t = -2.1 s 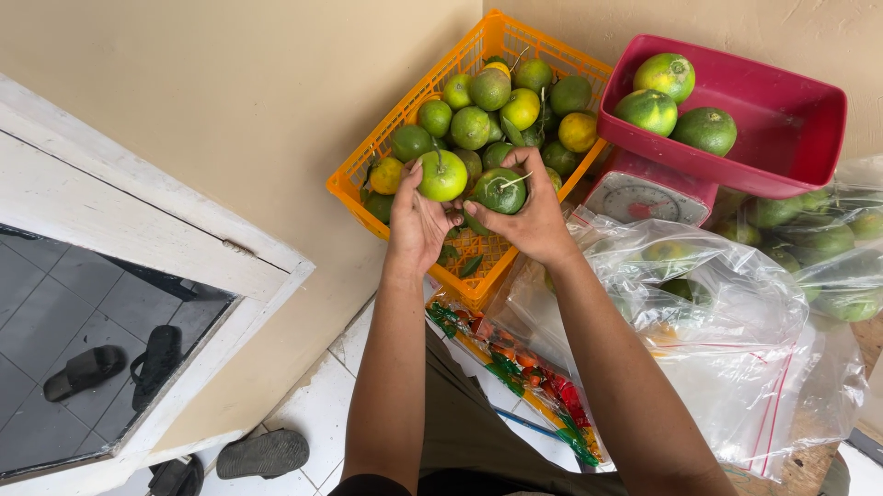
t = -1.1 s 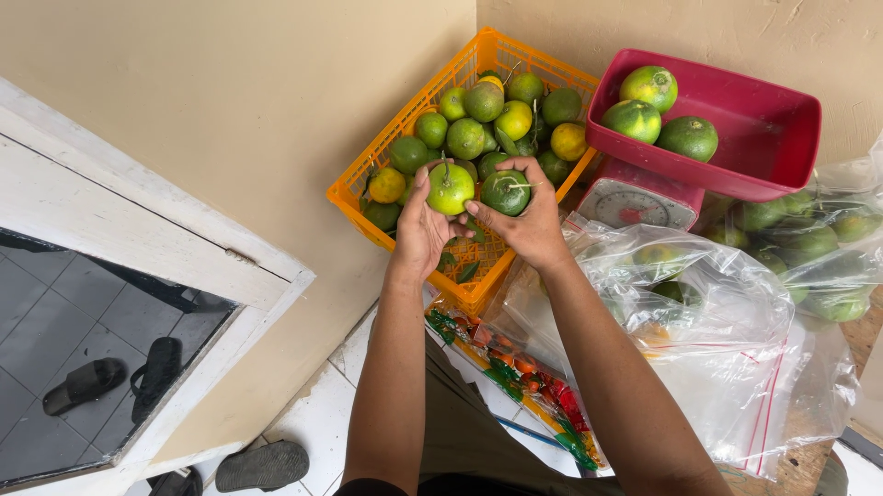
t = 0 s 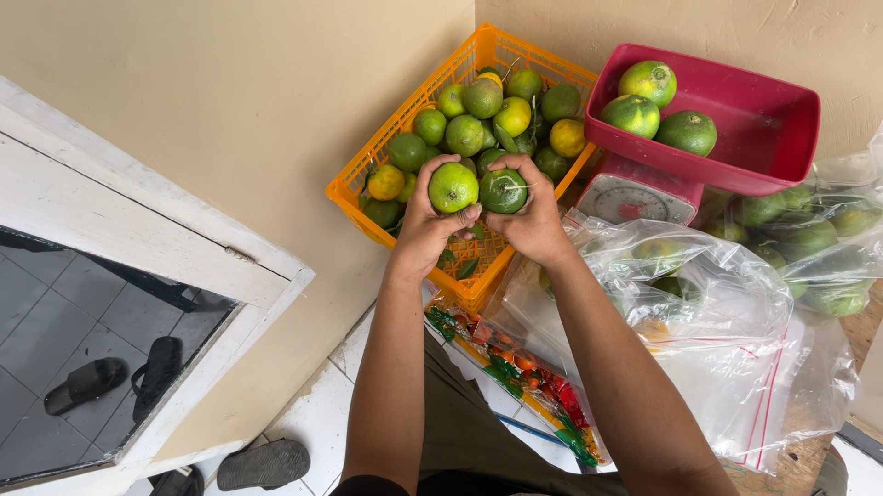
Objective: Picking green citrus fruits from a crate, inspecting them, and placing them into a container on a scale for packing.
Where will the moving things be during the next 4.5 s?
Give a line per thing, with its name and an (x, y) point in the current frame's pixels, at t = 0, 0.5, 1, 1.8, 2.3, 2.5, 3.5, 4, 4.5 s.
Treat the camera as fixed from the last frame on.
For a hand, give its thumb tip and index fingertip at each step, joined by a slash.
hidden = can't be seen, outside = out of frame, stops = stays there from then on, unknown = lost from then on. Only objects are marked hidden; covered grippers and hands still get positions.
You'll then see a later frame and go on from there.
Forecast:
yellow-green round citrus: (453, 187) (451, 185) (451, 185) (442, 182) (451, 184) (461, 195) (483, 254) stops
dark green citrus with long stem: (504, 190) (502, 185) (502, 184) (503, 183) (506, 188) (512, 182) (548, 193) (712, 117) (726, 81)
left hand: (481, 207)/(457, 159) (477, 200)/(453, 156) (480, 204)/(453, 157) (458, 182)/(444, 154) (470, 182)/(445, 168) (485, 204)/(459, 183) (507, 223)/(485, 204) (506, 198)/(494, 181) (517, 203)/(507, 187)
right hand: (483, 213)/(491, 170) (483, 206)/(494, 161) (483, 206)/(494, 161) (497, 174)/(498, 157) (492, 189)/(502, 162) (504, 182)/(513, 159) (522, 200)/(563, 168) (676, 135)/(755, 92) (704, 93)/(758, 59)

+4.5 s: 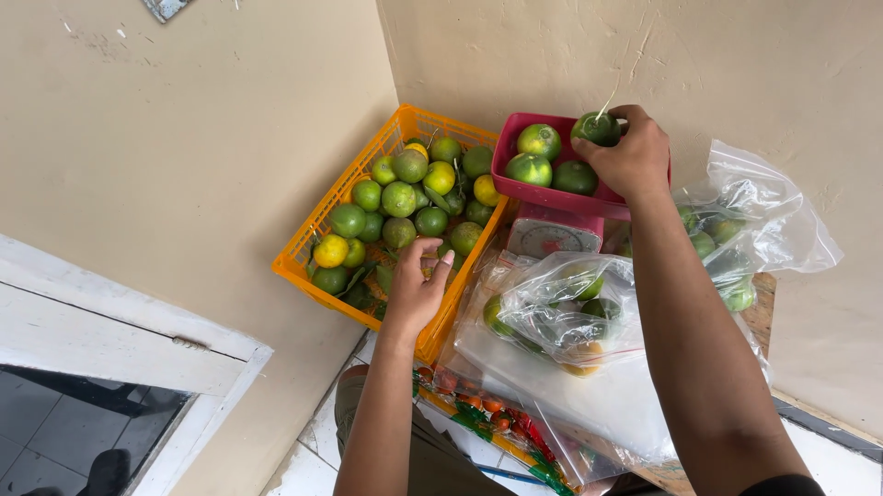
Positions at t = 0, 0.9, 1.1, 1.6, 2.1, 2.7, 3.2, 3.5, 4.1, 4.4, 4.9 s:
yellow-green round citrus: (426, 301) (426, 301) (426, 301) (426, 301) (426, 301) (397, 271) (397, 279) (384, 261) stops
dark green citrus with long stem: (596, 134) (580, 148) stops
left hand: (446, 253)/(437, 240) (443, 253)/(438, 244) (439, 254)/(434, 246) (375, 241)/(379, 228) (373, 275)/(369, 271) (377, 290)/(386, 257) (411, 298)/(396, 268) (401, 273)/(371, 257) (397, 264)/(361, 242) (393, 276)/(372, 252) (393, 272)/(369, 251)
right hand: (581, 144)/(615, 115) (578, 150)/(603, 133) (581, 146)/(611, 123) (431, 212)/(421, 210) (406, 271)/(429, 275) (411, 266)/(421, 276) (408, 274)/(412, 276) (406, 264)/(399, 246) (433, 272)/(423, 246) (443, 274)/(437, 240) (448, 272)/(437, 246)

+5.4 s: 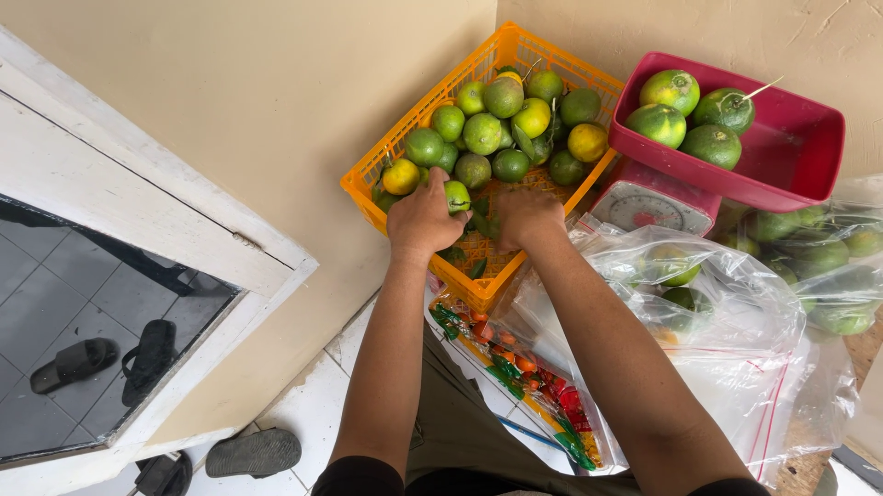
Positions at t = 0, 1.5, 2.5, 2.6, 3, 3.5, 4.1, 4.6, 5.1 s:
yellow-green round citrus: (454, 197) (448, 179) (447, 185) (444, 180) (449, 180) (447, 184) stops
left hand: (468, 208)/(444, 180) (473, 193)/(435, 152) (477, 193)/(451, 153) (475, 191)/(443, 150) (469, 203)/(449, 156) (474, 188)/(448, 158) (464, 198)/(446, 168) (473, 198)/(448, 170) (472, 199)/(443, 159)
right hand: (502, 256)/(510, 220) (479, 200)/(494, 149) (509, 160)/(510, 146) (509, 152)/(511, 139) (527, 158)/(511, 135) (487, 183)/(500, 145) (481, 200)/(492, 172) (485, 193)/(493, 171) (476, 190)/(499, 151)

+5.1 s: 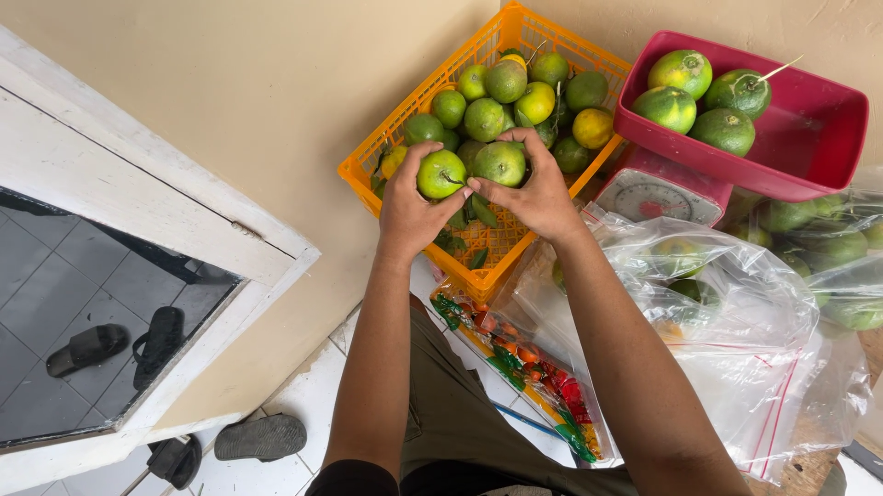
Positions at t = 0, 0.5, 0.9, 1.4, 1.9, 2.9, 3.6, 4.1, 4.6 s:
left hand: (470, 188)/(440, 147) (473, 184)/(427, 142) (458, 170)/(439, 137) (454, 174)/(444, 155) (464, 188)/(447, 157) (462, 190)/(449, 153) (473, 194)/(464, 141) (466, 188)/(455, 143) (463, 187)/(447, 153)
right hand: (473, 179)/(498, 138) (481, 172)/(514, 142) (485, 164)/(491, 140) (488, 166)/(495, 146) (480, 168)/(485, 148) (488, 165)/(498, 143) (501, 158)/(500, 136) (513, 156)/(510, 141) (515, 155)/(506, 143)

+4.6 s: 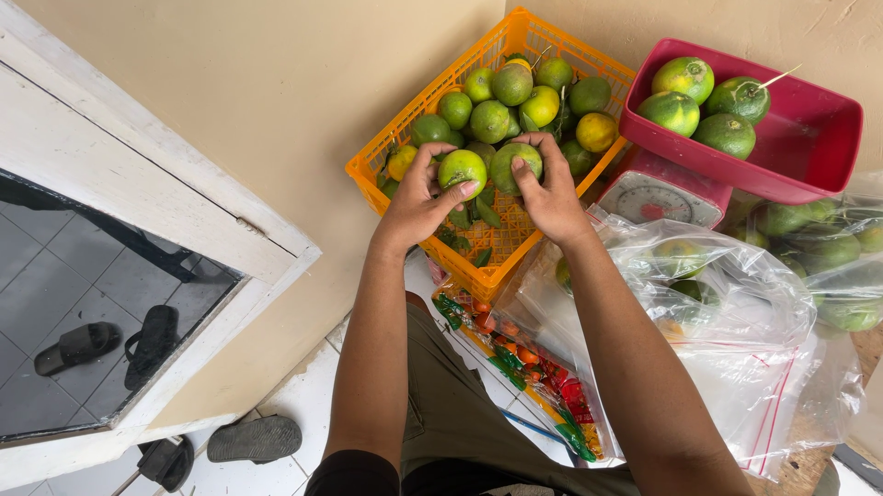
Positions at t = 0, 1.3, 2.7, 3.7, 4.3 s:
yellow-green round citrus: (461, 172) (456, 177) (546, 195) (547, 195) (452, 164)
large oval green citrus: (515, 168) (526, 170) (792, 118) (816, 123) (808, 124)
left hand: (473, 184)/(458, 151) (488, 196)/(448, 156) (573, 215)/(542, 177) (575, 213)/(544, 170) (489, 172)/(451, 144)
right hand: (524, 154)/(515, 143) (494, 181)/(531, 147) (759, 143)/(815, 96) (784, 124)/(826, 91) (531, 177)/(528, 154)

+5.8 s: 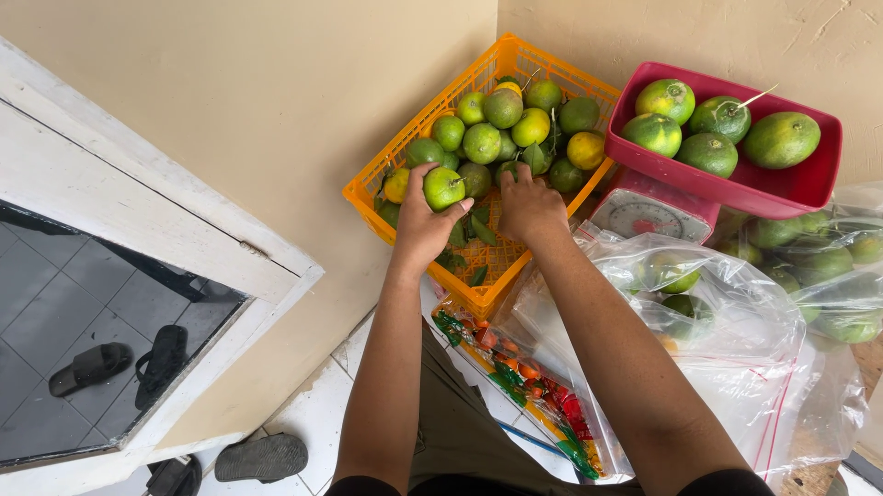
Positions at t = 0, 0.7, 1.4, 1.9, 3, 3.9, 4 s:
small olive-green citrus: (475, 179) (475, 179) (475, 179) hidden (493, 190) (505, 194) (509, 188)
left hand: (474, 199)/(440, 165) (469, 194)/(430, 165) (466, 191)/(425, 162) (466, 192)/(424, 162) (460, 187)/(428, 161) (481, 217)/(455, 181) (480, 216)/(456, 178)
right hand: (517, 221)/(510, 186) (506, 205)/(479, 155) (502, 213)/(470, 175) (501, 214)/(483, 187) (467, 196)/(487, 162) (484, 209)/(496, 176) (481, 200)/(501, 168)

